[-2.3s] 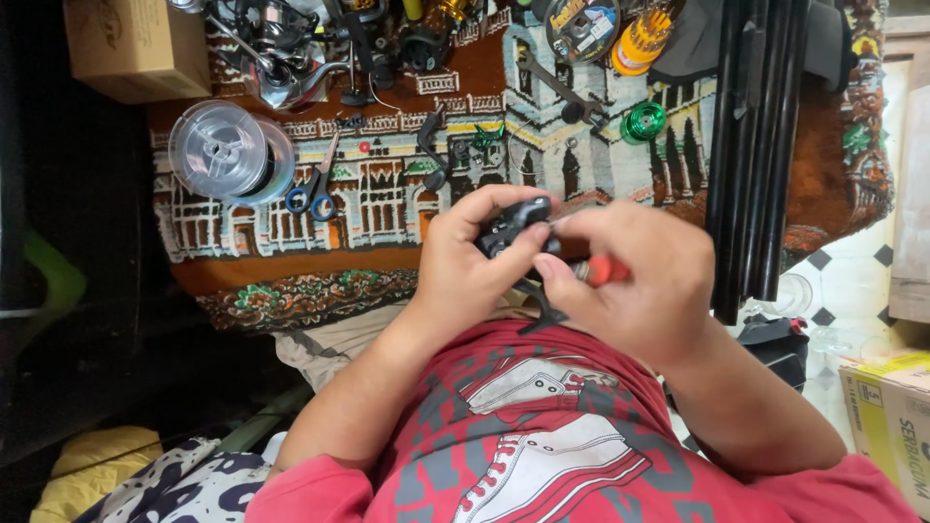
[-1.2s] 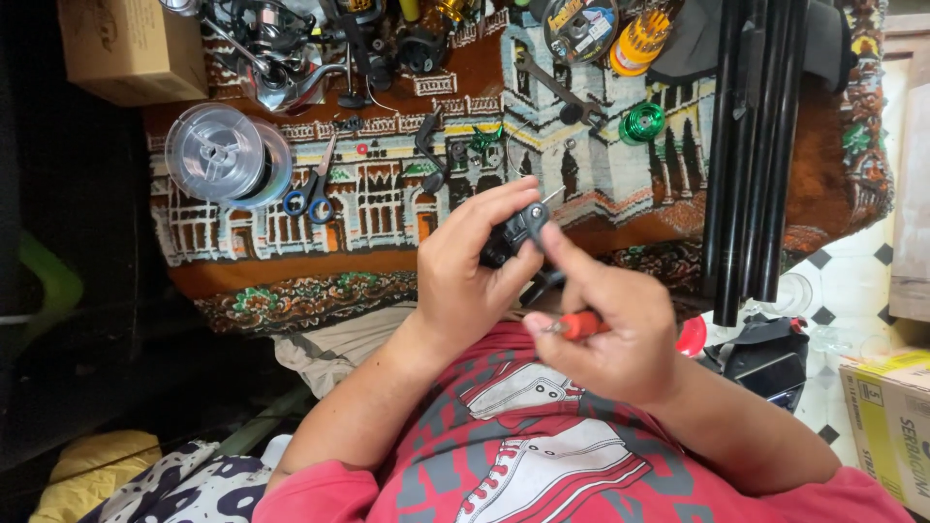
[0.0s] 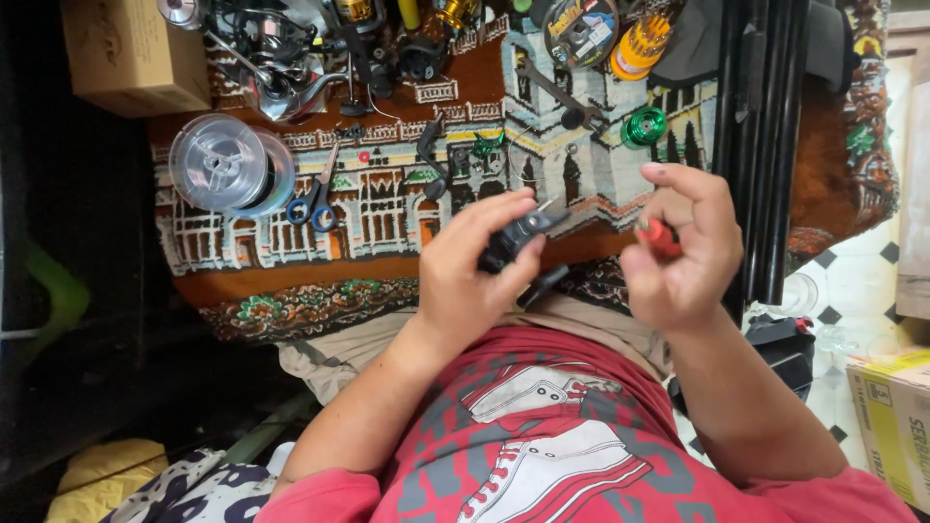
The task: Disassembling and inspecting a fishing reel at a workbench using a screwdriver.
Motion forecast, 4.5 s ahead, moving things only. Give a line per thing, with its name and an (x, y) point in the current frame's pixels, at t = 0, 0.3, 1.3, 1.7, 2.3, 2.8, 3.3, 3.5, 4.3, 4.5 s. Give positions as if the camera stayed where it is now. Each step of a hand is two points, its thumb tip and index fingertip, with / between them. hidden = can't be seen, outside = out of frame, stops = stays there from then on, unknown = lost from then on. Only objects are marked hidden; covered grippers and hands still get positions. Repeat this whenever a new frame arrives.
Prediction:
black fishing reel body: (519, 237) (475, 195) (483, 230) (500, 242) (516, 248) (525, 255) (517, 254) (517, 253) (512, 241) (513, 235)
red-handled screwdriver: (657, 238) (606, 195) (575, 268) (568, 285) (586, 279) (594, 284) (575, 268) (569, 263) (579, 257) (581, 254)
left hand: (542, 233)/(532, 203) (487, 198)/(487, 165) (519, 219)/(485, 228) (547, 236)/(513, 237) (548, 249)/(539, 231) (548, 258)/(544, 241) (536, 265)/(532, 250) (533, 260)/(527, 248) (531, 245)/(522, 235) (533, 241)/(521, 228)
right hand: (619, 237)/(643, 168) (597, 192)/(596, 181) (562, 269)/(566, 243) (553, 279)/(558, 261) (568, 272)/(576, 256) (581, 273)/(584, 263) (581, 278)/(570, 252) (577, 276)/(569, 251) (569, 266)/(563, 245) (565, 255)/(554, 241)

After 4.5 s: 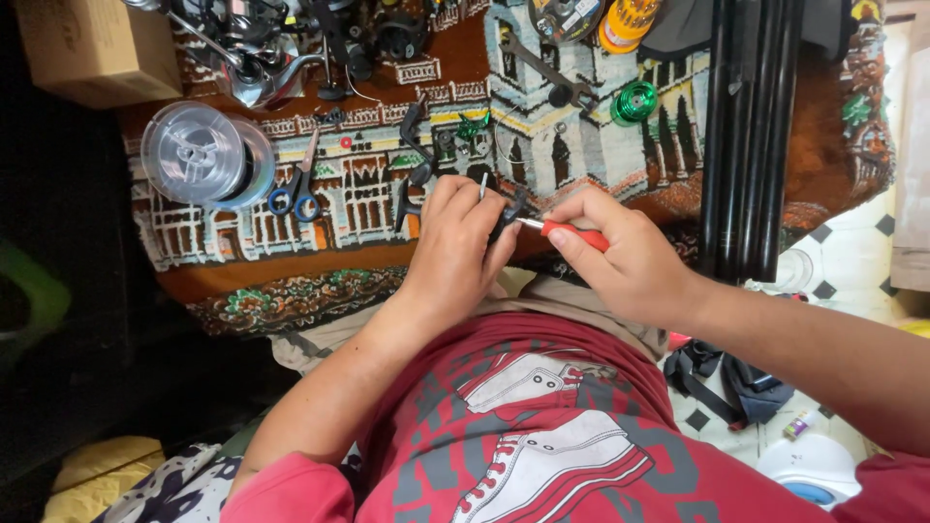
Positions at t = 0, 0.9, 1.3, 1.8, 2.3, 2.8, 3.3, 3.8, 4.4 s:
black fishing reel body: (501, 216) (448, 162) (492, 188) (512, 262) (525, 268) (511, 273) (496, 276) (495, 294) (520, 284)
red-handled screwdriver: (571, 234) (606, 149) (615, 143) (625, 135) stops
left hand: (522, 222)/(510, 209) (460, 160)/(475, 140) (514, 199)/(518, 168) (502, 259)/(543, 236) (515, 260)/(540, 245) (499, 227)/(545, 227) (485, 217)/(539, 217) (476, 244)/(534, 248) (506, 269)/(555, 247)
right hand: (555, 235)/(544, 222) (596, 164)/(607, 141) (575, 168)/(585, 141) (525, 266)/(527, 199) (543, 259)/(554, 228) (541, 253)/(540, 214) (513, 264)/(517, 198) (525, 319)/(526, 280) (548, 280)/(591, 212)

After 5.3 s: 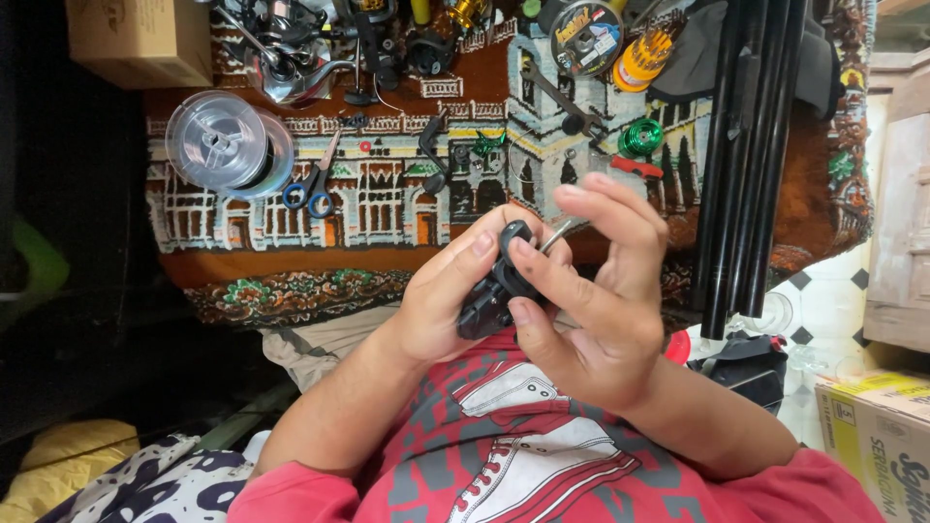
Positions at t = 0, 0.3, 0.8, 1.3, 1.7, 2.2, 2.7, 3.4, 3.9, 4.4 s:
black fishing reel body: (498, 288) (518, 291) (507, 235) (440, 183) (437, 187) (445, 185) (461, 186) (473, 190) (410, 157) (416, 163)
left hand: (488, 240)/(542, 242) (508, 260)/(553, 253) (523, 245)/(515, 223) (422, 181)/(437, 163) (472, 211)/(438, 163) (479, 208)/(443, 161) (487, 205)/(465, 168) (497, 211)/(471, 168) (433, 171)/(408, 139) (453, 177)/(416, 139)
right hand: (515, 298)/(512, 252) (539, 286)/(601, 189) (550, 260)/(586, 193) (562, 204)/(571, 200) (561, 209)/(570, 200) (564, 207)/(572, 197) (568, 207)/(575, 197) (569, 206)/(578, 197) (570, 202)/(578, 193) (498, 156)/(482, 144)

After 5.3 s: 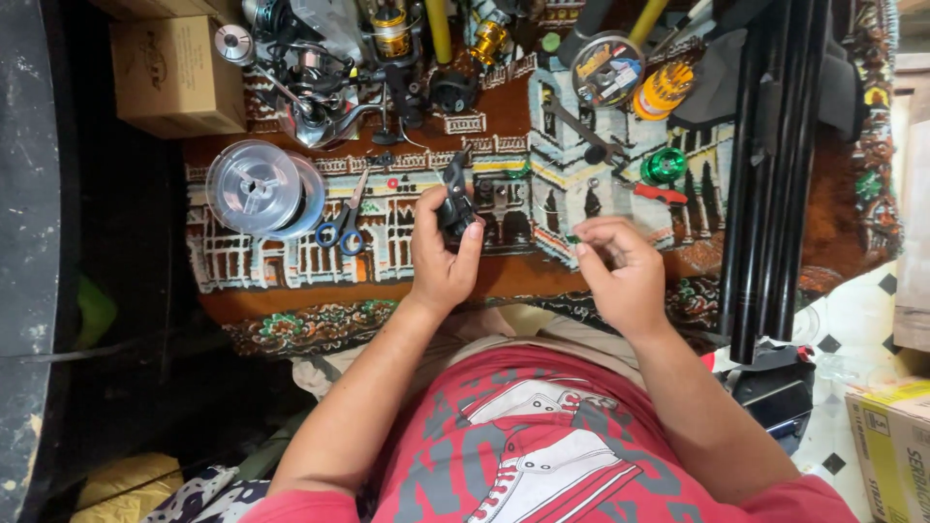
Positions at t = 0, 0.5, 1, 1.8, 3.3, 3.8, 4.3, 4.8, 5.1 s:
black fishing reel body: (456, 208) (536, 249) (538, 255) (542, 252) (545, 281) (543, 280) (533, 274) (535, 285) (531, 286)
small green reel cover: (573, 240) (553, 249) (594, 278) (572, 277) (578, 305) (575, 304) (572, 310) (568, 317) (561, 324)
left hand: (472, 223)/(458, 191) (550, 271)/(534, 231) (537, 272)/(534, 235) (547, 272)/(542, 237) (555, 298)/(565, 267) (552, 291)/(559, 256) (540, 284)/(550, 256) (538, 300)/(553, 268) (535, 299)/(548, 268)
right hand: (581, 247)/(578, 242) (564, 251)/(557, 245) (596, 268)/(578, 263) (560, 282)/(577, 266) (590, 294)/(566, 236) (588, 291)/(570, 239) (583, 300)/(565, 253) (582, 303)/(562, 263) (578, 311)/(558, 266)

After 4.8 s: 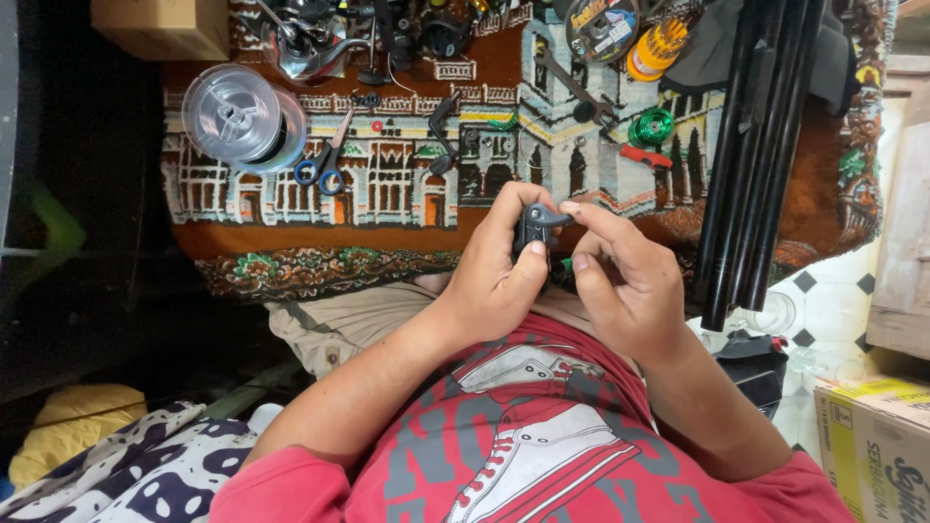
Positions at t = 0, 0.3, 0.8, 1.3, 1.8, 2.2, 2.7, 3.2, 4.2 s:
left hand: (535, 249)/(554, 216) (532, 247)/(548, 216) (537, 246)/(552, 215) (541, 257)/(551, 226) (535, 254)/(548, 234) (541, 259)/(555, 239) (538, 257)/(563, 234) (533, 256)/(555, 232) (545, 271)/(561, 222)
right hand: (581, 254)/(564, 210) (576, 262)/(560, 213) (573, 262)/(557, 227) (561, 244)/(562, 242) (567, 236)/(566, 234) (576, 220)/(567, 216) (565, 227)/(560, 222) (562, 231)/(559, 228) (555, 244)/(556, 244)

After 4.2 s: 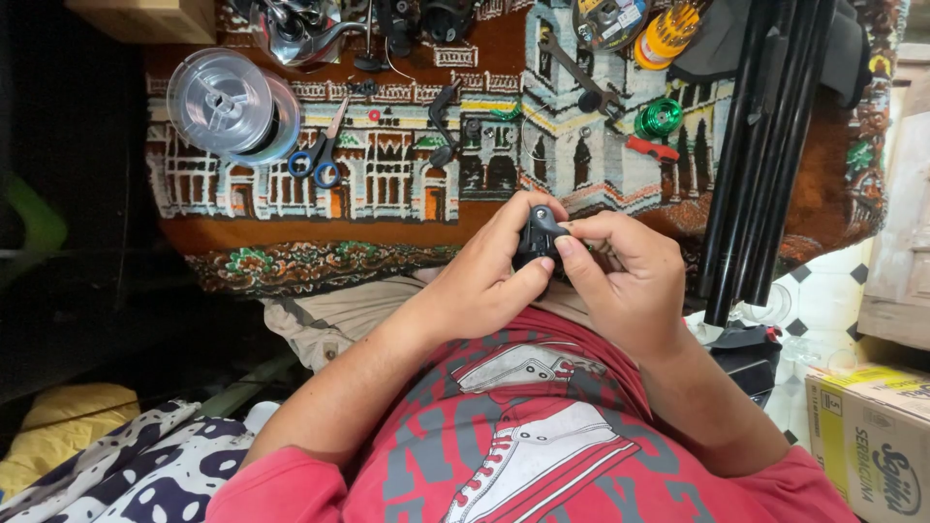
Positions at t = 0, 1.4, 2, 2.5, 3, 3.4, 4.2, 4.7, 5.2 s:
black fishing reel body: (538, 237) (548, 245) (544, 238) (544, 230) (547, 220) (547, 219) (538, 220) (534, 219) (553, 245)
left hand: (549, 266)/(565, 215) (551, 272)/(574, 248) (564, 262)/(573, 233) (552, 258)/(562, 187) (561, 240)/(565, 176) (566, 237)/(558, 170) (554, 235)/(547, 182) (550, 240)/(550, 186) (565, 269)/(584, 228)
right hand: (559, 237)/(560, 238) (583, 208)/(564, 198) (577, 211)/(565, 193) (581, 225)/(572, 211) (589, 225)/(584, 211) (587, 225)/(578, 208) (576, 243)/(562, 212) (575, 251)/(569, 214) (599, 216)/(585, 170)

